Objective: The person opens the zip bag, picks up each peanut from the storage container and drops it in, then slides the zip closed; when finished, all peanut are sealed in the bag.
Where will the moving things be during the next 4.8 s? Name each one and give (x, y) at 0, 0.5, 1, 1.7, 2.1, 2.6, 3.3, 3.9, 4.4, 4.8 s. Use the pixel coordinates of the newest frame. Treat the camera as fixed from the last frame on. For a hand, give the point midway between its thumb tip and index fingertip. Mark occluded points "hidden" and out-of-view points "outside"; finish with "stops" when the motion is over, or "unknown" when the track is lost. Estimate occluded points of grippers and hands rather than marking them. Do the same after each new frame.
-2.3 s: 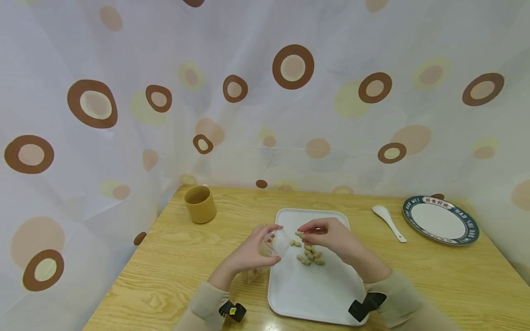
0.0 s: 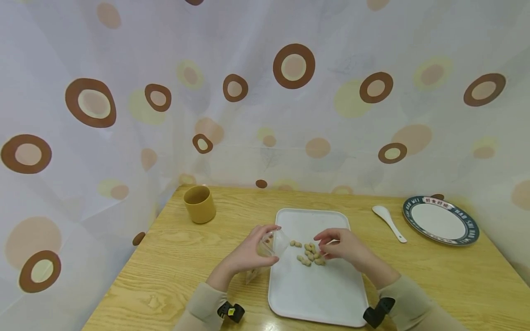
peanut in shell: (318, 255) (318, 255) (318, 255) (318, 255) (318, 254) (318, 247) (304, 236) (290, 233) (281, 237) hidden
right hand: (321, 240) (324, 245) (324, 248) (322, 251) (322, 251) (322, 244) (309, 233) (296, 229) (289, 234) (294, 233)

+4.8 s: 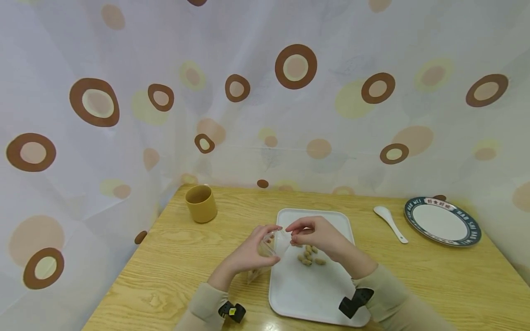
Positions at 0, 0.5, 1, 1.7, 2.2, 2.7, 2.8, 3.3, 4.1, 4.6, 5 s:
peanut in shell: (320, 262) (320, 262) (320, 262) (320, 262) (320, 262) (320, 261) (319, 259) (314, 251) (304, 235) (291, 232) (285, 236)
right hand: (295, 232) (308, 235) (314, 241) (320, 251) (322, 256) (321, 255) (321, 253) (317, 246) (309, 233) (297, 229) (290, 233)

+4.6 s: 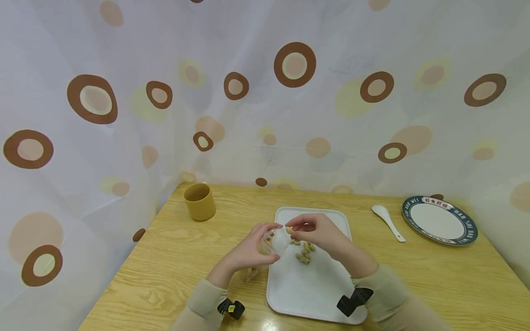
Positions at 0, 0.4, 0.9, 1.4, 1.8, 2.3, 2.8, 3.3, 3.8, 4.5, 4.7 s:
right hand: (295, 228) (288, 231) (288, 231) (299, 229) (308, 229) (316, 233) (316, 239) (314, 241) (314, 242) (317, 241) (317, 236)

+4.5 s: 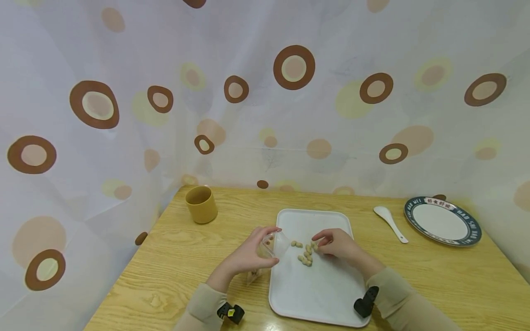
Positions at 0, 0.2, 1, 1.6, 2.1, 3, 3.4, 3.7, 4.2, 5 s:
peanut in shell: (315, 246) (314, 241) (304, 232) (289, 232) (282, 240) hidden hidden hidden hidden hidden
right hand: (319, 242) (318, 238) (308, 229) (294, 230) (290, 231) (305, 229) (310, 233) (311, 237) (312, 241) (312, 246)

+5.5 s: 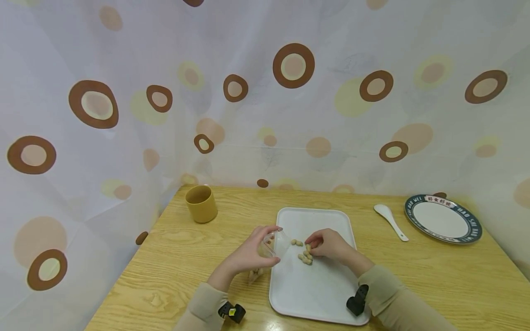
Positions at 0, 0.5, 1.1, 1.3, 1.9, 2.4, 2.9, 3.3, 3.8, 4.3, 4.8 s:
peanut in shell: (308, 247) (308, 248) (311, 242) (309, 237) (297, 232) (289, 235) hidden hidden hidden hidden hidden
right hand: (312, 246) (312, 246) (314, 241) (311, 235) (301, 230) (294, 232) (293, 232) (301, 228) (304, 231) (303, 234) (304, 239)

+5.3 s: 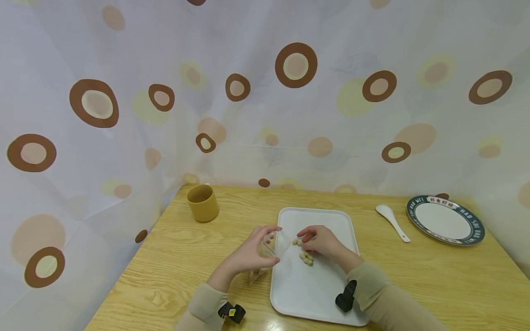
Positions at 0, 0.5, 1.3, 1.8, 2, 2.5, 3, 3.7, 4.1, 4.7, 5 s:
peanut in shell: (297, 243) (298, 244) (300, 242) (302, 233) (297, 233) (285, 236) hidden hidden hidden hidden hidden
right hand: (304, 239) (305, 240) (307, 238) (309, 230) (305, 231) (294, 233) (299, 232) (314, 238) (315, 243) (313, 249) (313, 252)

